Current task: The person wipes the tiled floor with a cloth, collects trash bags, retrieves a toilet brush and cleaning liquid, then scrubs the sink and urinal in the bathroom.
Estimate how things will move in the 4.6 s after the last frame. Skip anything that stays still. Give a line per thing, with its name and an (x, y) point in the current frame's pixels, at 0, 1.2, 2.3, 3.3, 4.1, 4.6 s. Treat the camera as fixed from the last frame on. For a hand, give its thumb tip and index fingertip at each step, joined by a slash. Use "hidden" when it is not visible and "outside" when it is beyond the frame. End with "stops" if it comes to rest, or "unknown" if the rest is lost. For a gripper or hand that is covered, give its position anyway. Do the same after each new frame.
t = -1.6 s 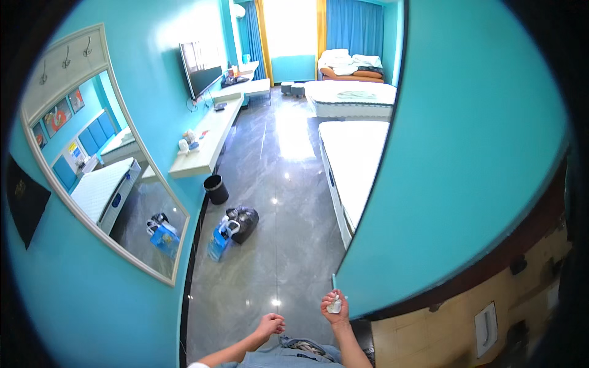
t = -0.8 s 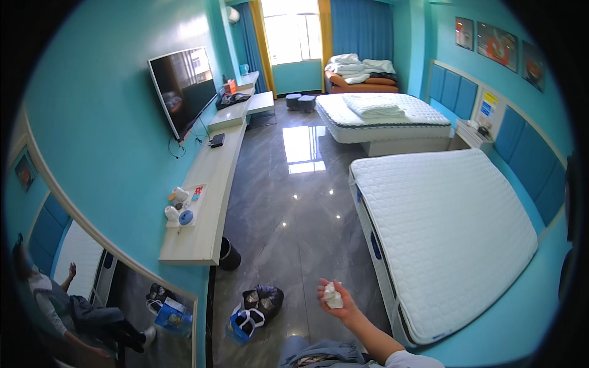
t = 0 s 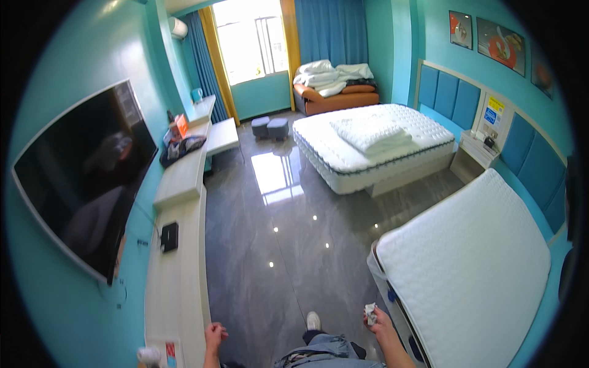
crumpled white wiping cloth: (370, 314) (302, 147) (306, 110) (350, 94) (376, 127) (354, 120)
left hand: (220, 327)/(221, 325) (241, 166)/(242, 167) (291, 99)/(291, 101) (348, 93)/(349, 94) (363, 108)/(364, 109) (364, 100)/(366, 102)
right hand: (373, 302)/(367, 305) (304, 144)/(303, 143) (308, 108)/(308, 110) (350, 93)/(350, 94) (376, 127)/(379, 129) (356, 121)/(356, 121)

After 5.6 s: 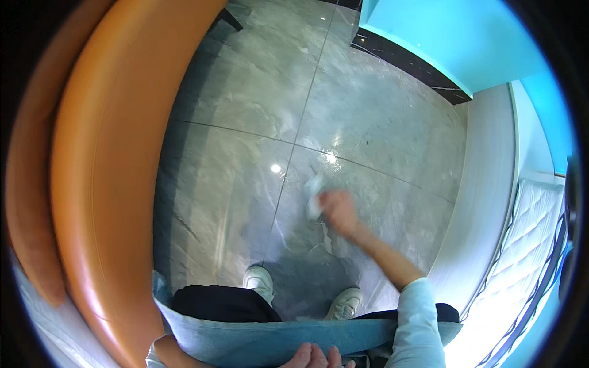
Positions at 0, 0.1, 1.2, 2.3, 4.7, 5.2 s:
crumpled white wiping cloth: (314, 197) (297, 216) (319, 192) (428, 220) (450, 181) (460, 121)
left hand: outside/(347, 363) outside/(349, 363) (281, 323)/(288, 319) (307, 290)/(314, 278) (98, 87)/(83, 66) unknown
right hand: (328, 190)/(324, 181) (306, 213)/(301, 203) (324, 205)/(324, 196) (433, 227)/(435, 226) (445, 185)/(449, 183) (458, 126)/(460, 122)

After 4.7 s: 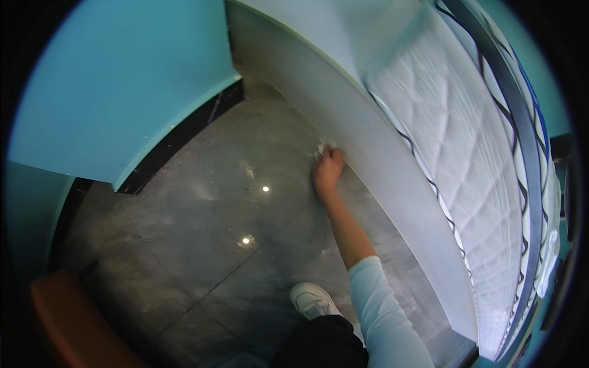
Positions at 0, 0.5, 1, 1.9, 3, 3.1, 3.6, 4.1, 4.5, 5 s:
crumpled white wiping cloth: (323, 150) (268, 95) (206, 146) (173, 169) (110, 172) (113, 192) (108, 196) (158, 245) (146, 190) (146, 206)
right hand: (323, 160)/(324, 153) (272, 102)/(270, 95) (224, 142)/(218, 138) (184, 165)/(183, 161) (114, 176)/(112, 173) (123, 192)/(117, 193) (117, 201)/(113, 200) (162, 239)/(154, 244) (154, 194)/(147, 191) (167, 207)/(157, 207)

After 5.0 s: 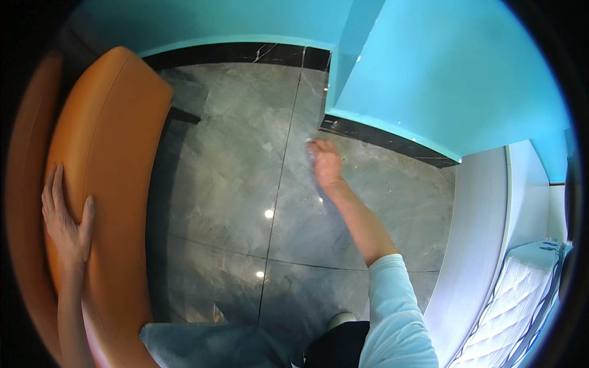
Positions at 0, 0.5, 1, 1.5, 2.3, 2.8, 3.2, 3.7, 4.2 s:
crumpled white wiping cloth: (309, 143) (299, 139) (344, 156) (322, 182) (310, 226) (303, 252) (353, 207) (364, 199) hidden
left hand: (84, 198)/(59, 167) (87, 198)/(61, 165) (85, 195)/(60, 164) (85, 194)/(59, 165) (85, 190)/(60, 162) (83, 189)/(60, 161) (82, 188)/(59, 160) (86, 188)/(59, 159) (91, 188)/(63, 157)
right hand: (325, 166)/(318, 156) (302, 158)/(294, 147) (344, 173)/(340, 163) (324, 184)/(315, 176) (262, 271)/(255, 265) (319, 255)/(313, 246) (341, 218)/(342, 214) (353, 212)/(353, 205) (259, 261)/(254, 254)

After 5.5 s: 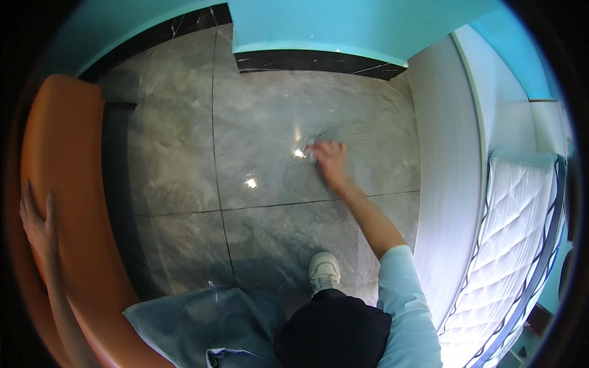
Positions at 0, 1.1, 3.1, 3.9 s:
crumpled white wiping cloth: (312, 153) (289, 173) (378, 119) (324, 107)
right hand: (314, 175)/(305, 166) (296, 183)/(290, 174) (383, 130)/(382, 119) (331, 104)/(320, 95)

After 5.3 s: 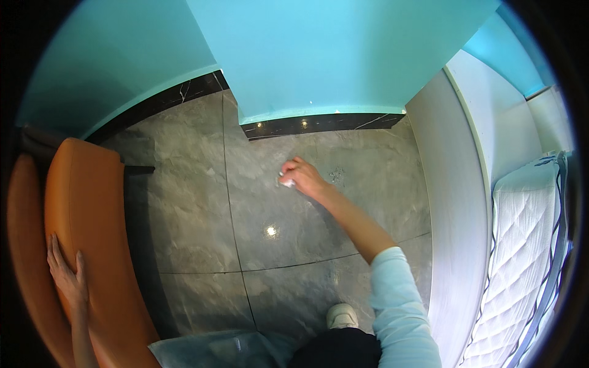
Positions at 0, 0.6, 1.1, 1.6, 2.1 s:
crumpled white wiping cloth: (287, 180) (320, 174) (336, 157) (339, 179) (332, 184)
right hand: (290, 175)/(279, 177) (316, 173)/(308, 174) (342, 160)/(334, 157) (348, 181)/(345, 172) (340, 187)/(337, 175)

